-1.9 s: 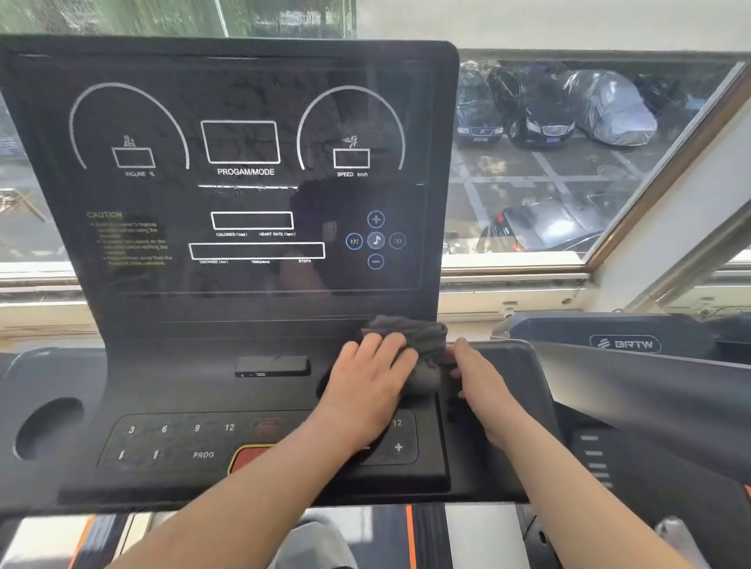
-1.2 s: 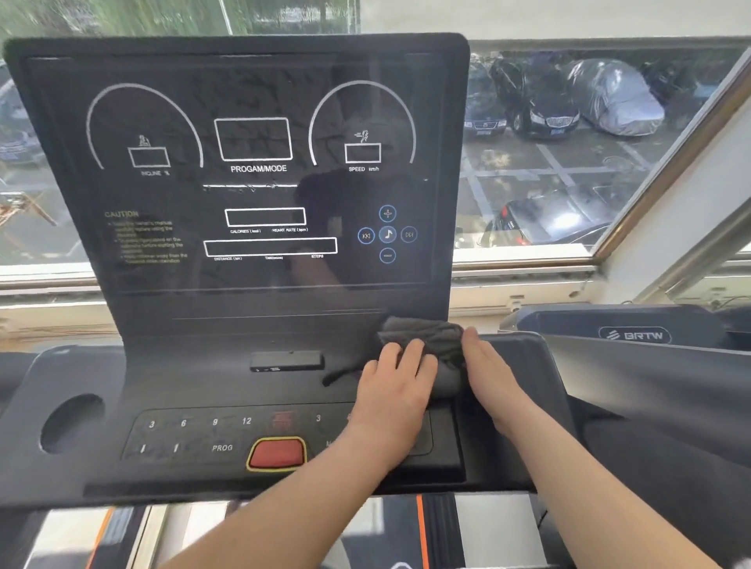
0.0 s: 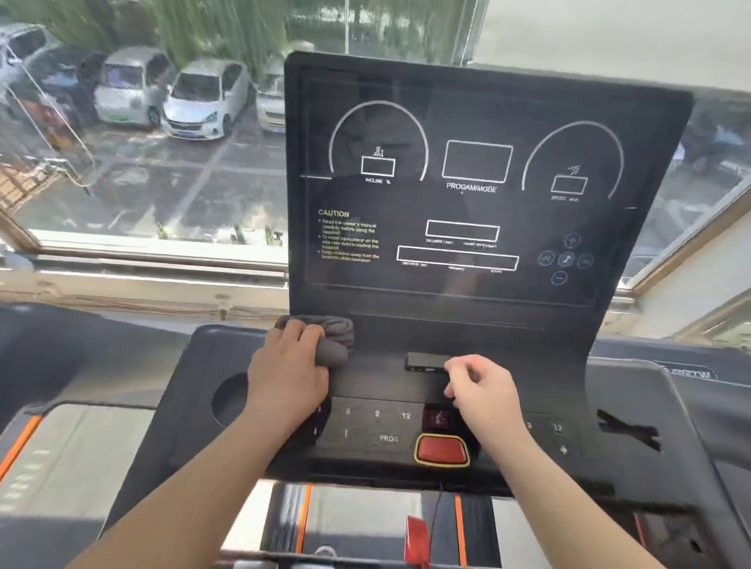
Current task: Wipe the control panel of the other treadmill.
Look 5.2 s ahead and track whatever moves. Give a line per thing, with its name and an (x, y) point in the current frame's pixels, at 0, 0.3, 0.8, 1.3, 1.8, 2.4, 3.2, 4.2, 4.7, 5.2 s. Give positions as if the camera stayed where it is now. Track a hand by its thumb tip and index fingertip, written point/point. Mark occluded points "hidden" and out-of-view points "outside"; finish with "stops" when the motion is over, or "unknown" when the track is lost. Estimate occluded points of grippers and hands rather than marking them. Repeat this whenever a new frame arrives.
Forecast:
dark gray towel: (323, 338) (369, 388) (385, 429) (357, 434) (379, 449) (340, 448) (320, 356) (293, 387) (372, 402) (412, 418)
left hand: (316, 365)/(318, 338) (373, 418)/(373, 385) (370, 472)/(382, 430) (350, 463)/(355, 425) (365, 478)/(375, 451) (324, 386)/(333, 385) (246, 410)/(251, 414) (249, 410)/(255, 409) (262, 401)/(270, 395) (347, 414)/(361, 403)
right hand: (454, 365)/(444, 375) (451, 379)/(438, 386) (437, 396)/(428, 414) (411, 398)/(400, 410) (406, 422)/(390, 411) (368, 412)/(366, 413) (277, 383)/(300, 348) (295, 413)/(299, 383) (372, 433)/(380, 414) (412, 434)/(419, 410)

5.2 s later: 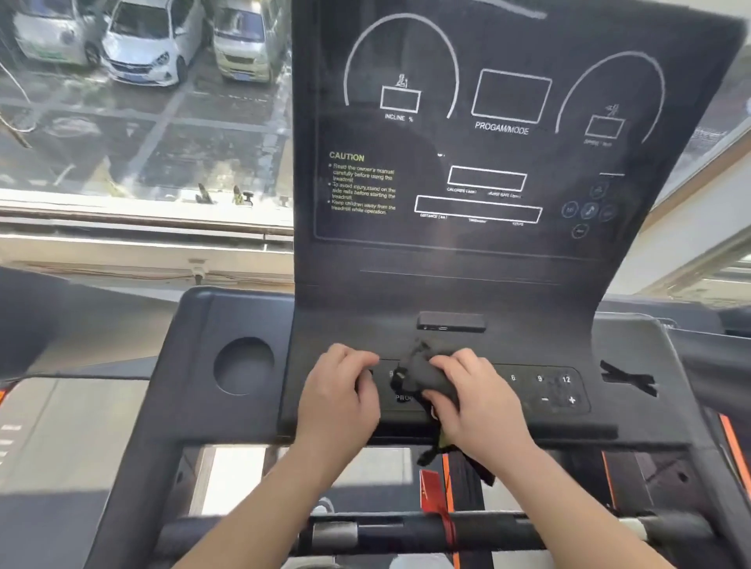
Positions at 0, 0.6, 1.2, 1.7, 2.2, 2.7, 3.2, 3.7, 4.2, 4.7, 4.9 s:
dark gray towel: (426, 377) (561, 349) (549, 322) (581, 348) (544, 323) (527, 320) (405, 317) (274, 259) (382, 256) (379, 198) (371, 175)
left hand: (360, 375)/(375, 364) (524, 388)/(537, 379) (543, 360)/(549, 341) (634, 396)/(601, 344) (553, 374)/(569, 332) (537, 344)/(554, 318) (388, 324)/(408, 294) (275, 281)/(277, 268) (370, 277)/(385, 257) (389, 246)/(386, 191) (339, 206)/(365, 156)
right hand: (428, 392)/(432, 368) (561, 369)/(572, 350) (545, 356)/(550, 327) (612, 299)/(589, 308) (613, 290)/(581, 311) (626, 312)/(600, 322) (478, 311)/(472, 340) (432, 292)/(426, 308) (426, 278)/(418, 285) (430, 180)/(423, 168) (490, 74)/(488, 43)

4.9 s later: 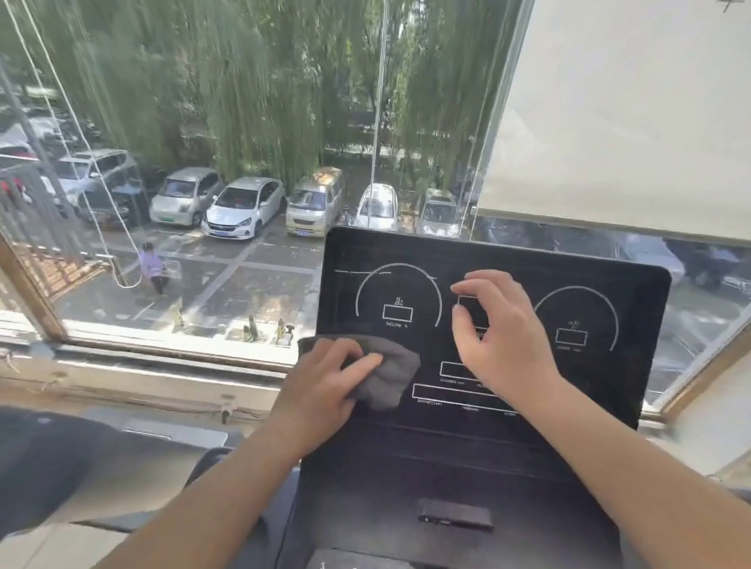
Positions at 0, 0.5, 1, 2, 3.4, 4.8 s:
dark gray towel: (375, 368) (430, 368) (469, 360) (459, 313) (518, 291) (640, 327)
left hand: (347, 393)/(372, 353) (407, 403)/(434, 349) (445, 393)/(479, 341) (455, 349)/(460, 294) (506, 329)/(512, 278) (635, 360)/(644, 301)
right hand: (460, 312)/(457, 293) (489, 263)/(477, 240) (512, 256)/(479, 242) (494, 273)/(477, 244) (616, 304)/(619, 273) (714, 251)/(673, 260)

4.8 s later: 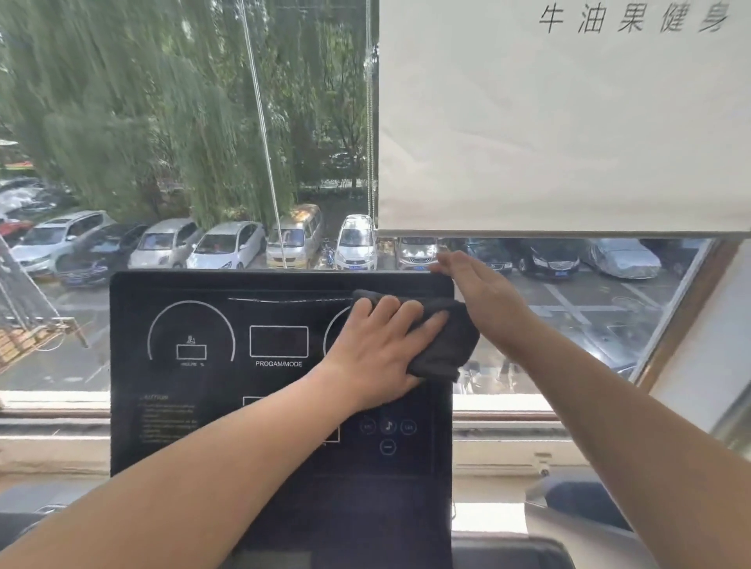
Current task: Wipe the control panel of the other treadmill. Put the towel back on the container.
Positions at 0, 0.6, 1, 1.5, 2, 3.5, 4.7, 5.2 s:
dark gray towel: (428, 334) (412, 459) (357, 450) (428, 499) outside hidden hidden hidden
left hand: (426, 369)/(430, 307) (398, 506)/(432, 452) (319, 485)/(352, 440) (405, 529)/(432, 488) outside unknown
right hand: (456, 251)/(431, 264) (465, 394)/(446, 415) (461, 459)/(437, 462) (505, 503)/(470, 506) outside unknown

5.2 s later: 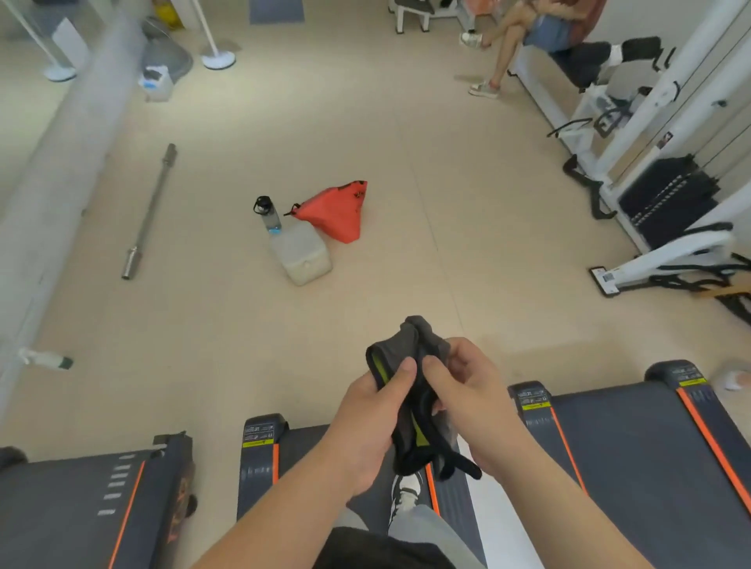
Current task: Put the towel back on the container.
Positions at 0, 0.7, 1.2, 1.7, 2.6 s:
dark gray towel: (413, 393) (267, 238) (259, 203) (314, 192) (246, 176)
left hand: (413, 364)/(429, 366) (267, 238)/(280, 227) (248, 186)/(262, 189) (308, 173)/(319, 176) (247, 165)/(255, 171)
right hand: (429, 359)/(426, 364) (257, 249)/(276, 243) (260, 184)/(264, 190) (314, 168)/(312, 176) (262, 168)/(270, 181)

